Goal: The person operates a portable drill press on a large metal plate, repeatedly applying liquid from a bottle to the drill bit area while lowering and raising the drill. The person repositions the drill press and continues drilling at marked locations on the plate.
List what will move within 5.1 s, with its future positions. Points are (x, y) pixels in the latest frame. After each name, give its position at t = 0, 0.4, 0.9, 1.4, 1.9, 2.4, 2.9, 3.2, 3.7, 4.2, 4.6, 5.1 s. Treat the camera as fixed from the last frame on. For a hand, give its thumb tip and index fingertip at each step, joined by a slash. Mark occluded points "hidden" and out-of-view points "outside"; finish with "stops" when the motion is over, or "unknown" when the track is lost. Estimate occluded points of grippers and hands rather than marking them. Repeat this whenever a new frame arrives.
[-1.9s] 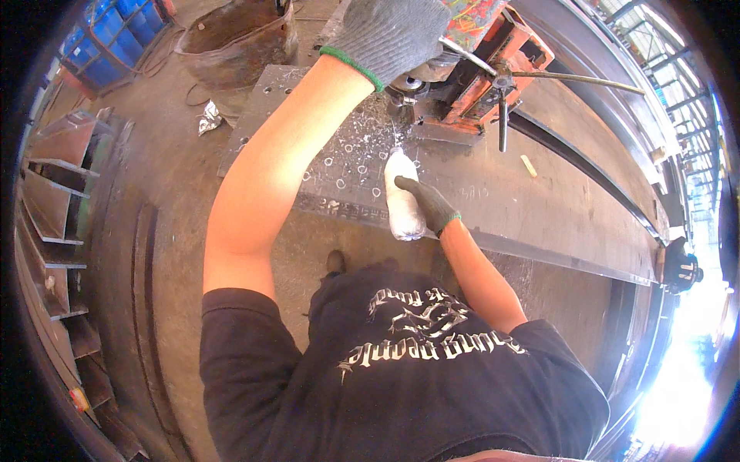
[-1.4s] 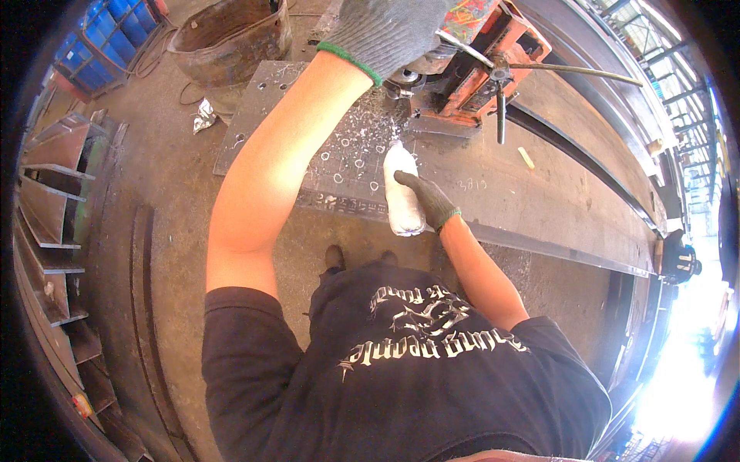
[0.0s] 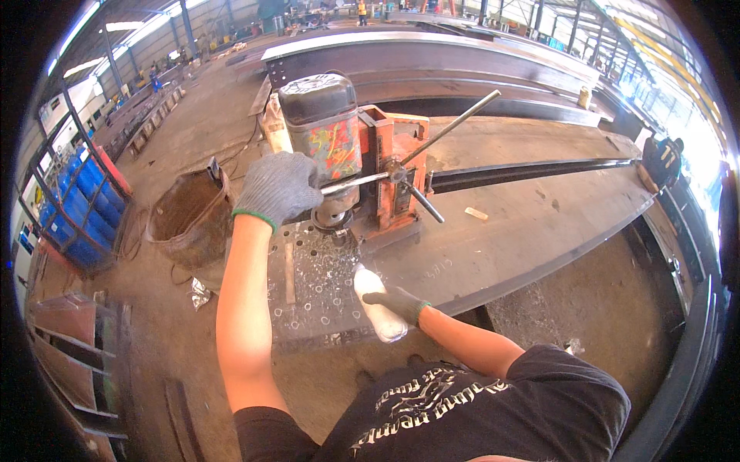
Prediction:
plastic bottle of white coolant: (379, 304) (378, 310) (378, 308) (377, 311) (377, 310) (376, 311) (377, 311) (373, 293) (381, 290) (381, 292) (391, 285) (377, 281)
three-spoke drill feed handle: (395, 173) (394, 174) (391, 176) (387, 177) (389, 176) (389, 176) (390, 177) (391, 176) (388, 180) (386, 179) (371, 185) (340, 205)
left hand: (311, 198)/(303, 191) (308, 203)/(301, 192) (315, 197)/(302, 186) (315, 197)/(301, 187) (313, 199)/(299, 190) (308, 204)/(294, 192) (314, 204)/(294, 197) (315, 199)/(296, 195) (277, 196)/(272, 190) (340, 275)/(313, 257) (402, 303)/(376, 277) (398, 292)/(380, 283)
right hand: (365, 298)/(369, 298) (364, 301)/(366, 300) (367, 300)/(370, 302) (366, 301)/(370, 305) (366, 300)/(369, 304) (366, 303)/(368, 306) (365, 304)/(367, 305) (364, 302)/(372, 276) (378, 305)/(383, 271) (358, 219)/(359, 178) (219, 265)/(213, 238) (222, 248)/(227, 236)

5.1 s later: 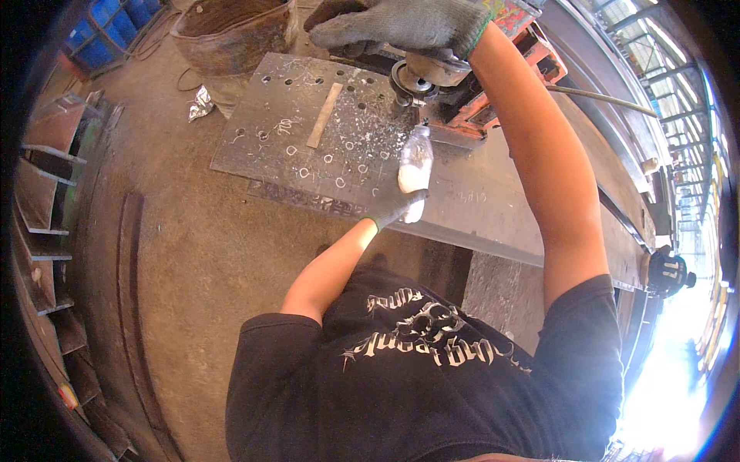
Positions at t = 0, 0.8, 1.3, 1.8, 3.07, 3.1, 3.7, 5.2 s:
plastic bottle of white coolant: (415, 171) (405, 178) (404, 180) (403, 178) (402, 183) (401, 183) (401, 180) (406, 173)
left hand: (428, 193)/(412, 173) (413, 176)/(410, 175) (412, 179)/(407, 174) (412, 176)/(407, 170) (411, 180)/(405, 177) (410, 180)/(405, 176) (411, 179)/(402, 170) (417, 190)/(404, 173)

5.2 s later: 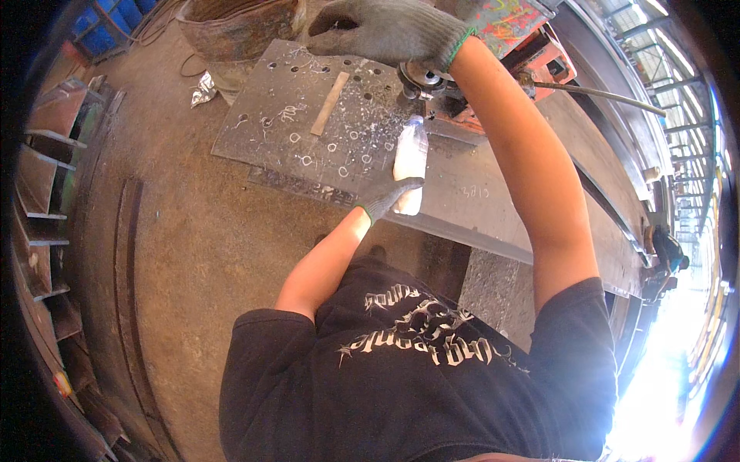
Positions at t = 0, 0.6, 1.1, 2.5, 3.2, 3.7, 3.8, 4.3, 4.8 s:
plastic bottle of white coolant: (409, 165) (403, 173) (400, 174) (388, 174) stops
left hand: (420, 183)/(408, 166) (412, 175)/(407, 173) (406, 178)/(404, 174) (393, 178)/(393, 178) stops
right hand: (314, 42)/(327, 29) (311, 41)/(328, 29) (320, 36)/(329, 28) (303, 67)/(324, 52) (311, 58)/(335, 48) (340, 7)/(368, 14) (358, 2)/outside outside (321, 76)/(347, 58)

